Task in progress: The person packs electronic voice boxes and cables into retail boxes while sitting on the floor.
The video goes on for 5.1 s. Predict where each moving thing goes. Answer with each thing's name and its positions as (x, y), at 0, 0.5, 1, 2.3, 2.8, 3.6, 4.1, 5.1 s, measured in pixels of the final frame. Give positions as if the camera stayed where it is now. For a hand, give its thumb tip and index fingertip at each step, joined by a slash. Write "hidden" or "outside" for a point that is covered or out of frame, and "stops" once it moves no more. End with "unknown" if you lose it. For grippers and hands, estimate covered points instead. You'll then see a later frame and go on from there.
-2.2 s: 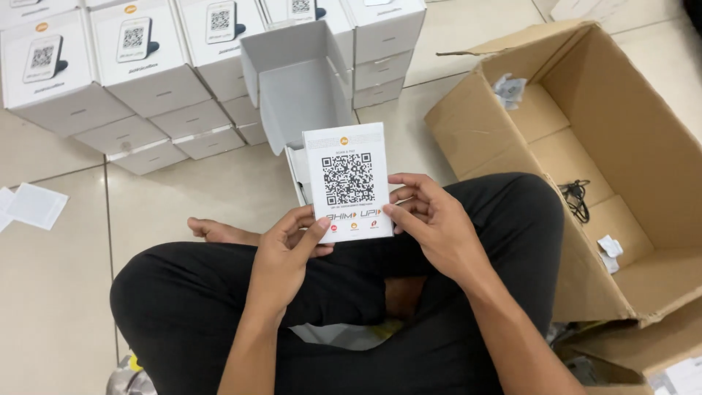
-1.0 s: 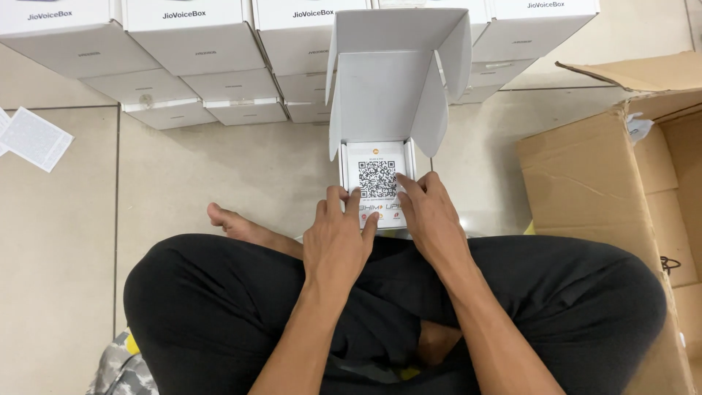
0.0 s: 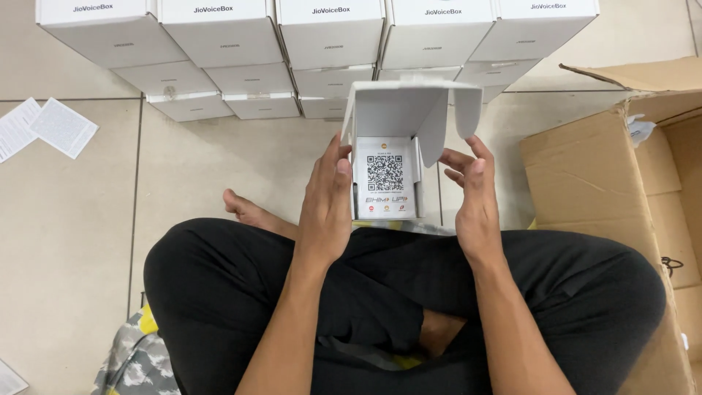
white JioVoiceBox retail box: (387, 154) (397, 161) (396, 163) (395, 162) (381, 171) (375, 165) (377, 164) (394, 164)
left hand: (343, 160)/(342, 133) (329, 167)/(345, 158) (348, 163)/(339, 137) (382, 179)/(347, 137) (367, 219)/(334, 192) (357, 223)/(331, 197) (347, 209)/(337, 195) (369, 193)/(352, 173)
right hand: (481, 164)/(467, 134) (485, 160)/(444, 154) (492, 164)/(459, 129) (451, 161)/(447, 117) (429, 202)/(427, 172) (403, 221)/(418, 190) (404, 212)/(417, 200) (451, 177)/(437, 165)

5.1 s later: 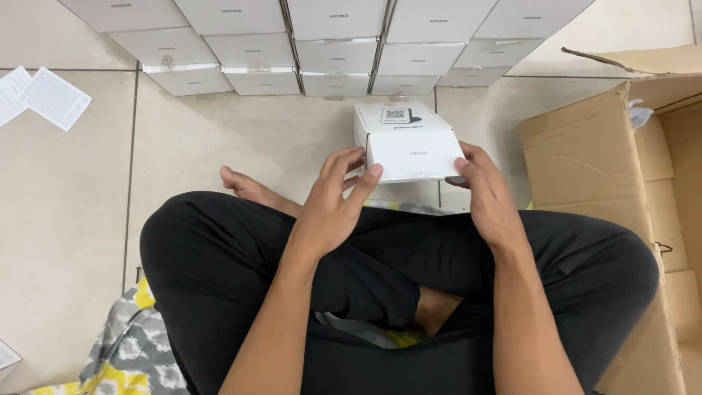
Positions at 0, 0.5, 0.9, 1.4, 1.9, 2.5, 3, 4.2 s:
white JioVoiceBox retail box: (406, 143) (410, 142) (407, 154) (397, 154) outside outside outside outside
left hand: (380, 171)/(361, 152) (382, 163)/(364, 136) (381, 168)/(359, 138) (359, 163)/(345, 155) (289, 71)/(275, 32) outside outside (344, 111)/(323, 84)
right hand: (464, 158)/(449, 147) (445, 159)/(448, 147) (441, 160)/(456, 143) (447, 158)/(437, 148) (436, 134)/(411, 138) (389, 158)/(383, 162) (391, 150)/(385, 162) (412, 143)/(413, 131)

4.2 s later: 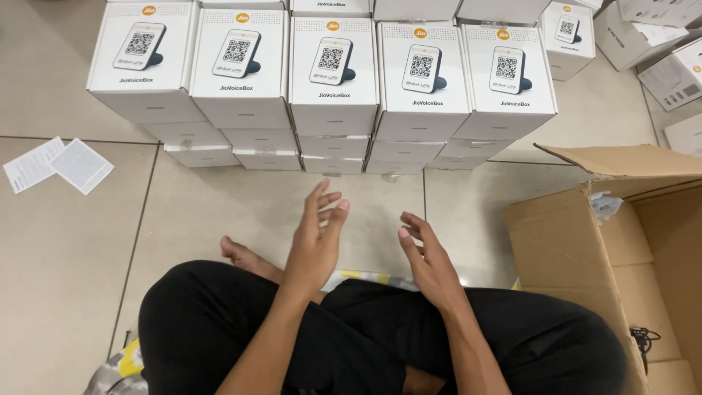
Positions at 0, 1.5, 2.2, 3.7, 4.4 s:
left hand: (343, 206)/(327, 180) outside outside outside outside
right hand: (403, 230)/(405, 216) outside outside outside outside

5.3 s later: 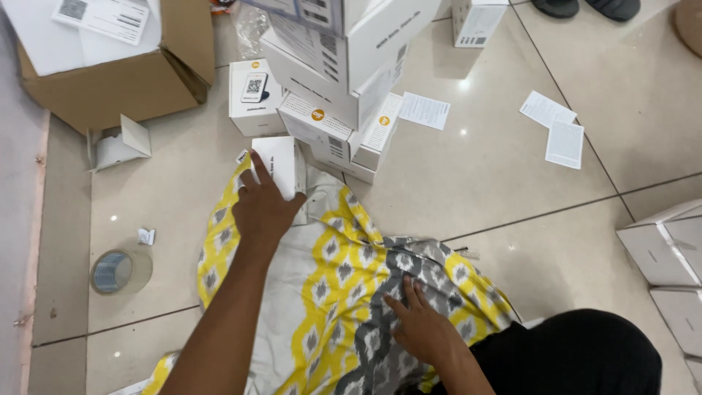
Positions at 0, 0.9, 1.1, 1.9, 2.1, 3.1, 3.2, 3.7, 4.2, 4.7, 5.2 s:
white JioVoiceBox retail box: (278, 167) outside outside outside outside outside outside outside outside outside outside
left hand: (306, 198)/(249, 153) (607, 348)/(586, 349) outside/(651, 371) outside/(689, 382) outside/(687, 384) outside/(663, 384) outside/(663, 388) outside outside outside outside
right hand: (394, 333)/(386, 295) outside outside outside outside outside outside outside outside outside outside

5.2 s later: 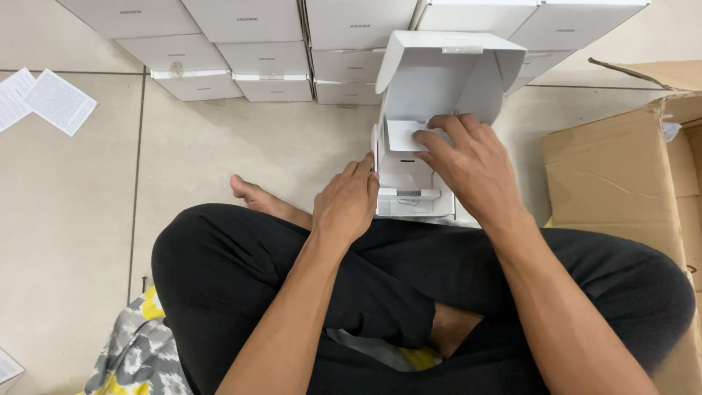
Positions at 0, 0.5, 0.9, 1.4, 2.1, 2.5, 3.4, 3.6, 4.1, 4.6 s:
coiled black cable: hidden hidden hidden hidden hidden (679, 169) outside outside outside (687, 257)
power adapter in translucent plastic wrap: hidden hidden hidden hidden outside outside (675, 140) outside outside (532, 247)
left hand: (375, 176)/(369, 155) (374, 176)/(363, 155) (406, 196)/(397, 195) (665, 295)/(647, 279) outside outside outside outside outside (538, 261)/(508, 209)
right hand: (421, 158)/(421, 136) (431, 168)/(433, 125) (484, 193)/(496, 181) outside outside (696, 202)/(701, 189) (652, 159)/(660, 140) (691, 189)/outside outside (670, 272)/(670, 241)

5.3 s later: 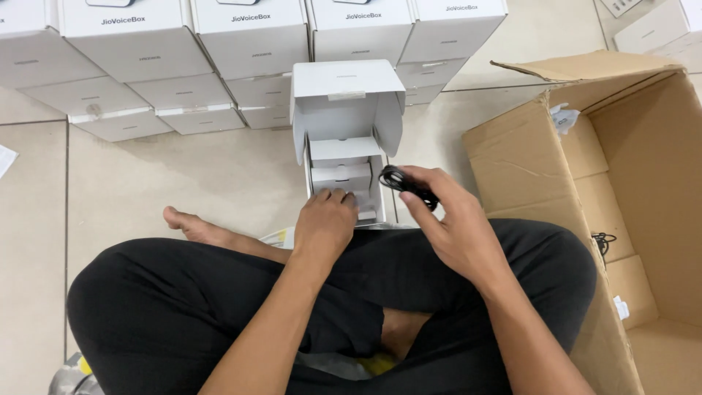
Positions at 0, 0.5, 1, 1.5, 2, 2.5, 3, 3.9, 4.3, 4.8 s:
white JioVoiceBox retail box: (346, 159) (346, 159) (345, 152) (353, 167) (361, 172) (356, 171) (359, 171) (352, 158) stops
coiled black cable: (408, 185) (337, 190) (328, 183) hidden hidden hidden hidden hidden hidden hidden
power adapter in translucent plastic wrap: (354, 203) (339, 203) (334, 200) hidden hidden hidden hidden hidden hidden hidden
left hand: (355, 212)/(350, 201) (348, 223)/(349, 206) (340, 229)/(341, 221) (339, 233)/(341, 214) (317, 214)/(319, 211) (317, 192)/(296, 119) (322, 187)/(294, 123) (304, 146)/(296, 108) (314, 140)/(300, 107) (313, 144)/(305, 108)
right hand: (406, 196)/(406, 169) (354, 196)/(343, 178) (340, 162)/(347, 148) (344, 194)/(353, 169) (346, 171)/(339, 156) (347, 197)/(338, 166) (353, 201)/(348, 186) (343, 191)/(337, 160) (352, 184)/(339, 162) (355, 183)/(345, 163)

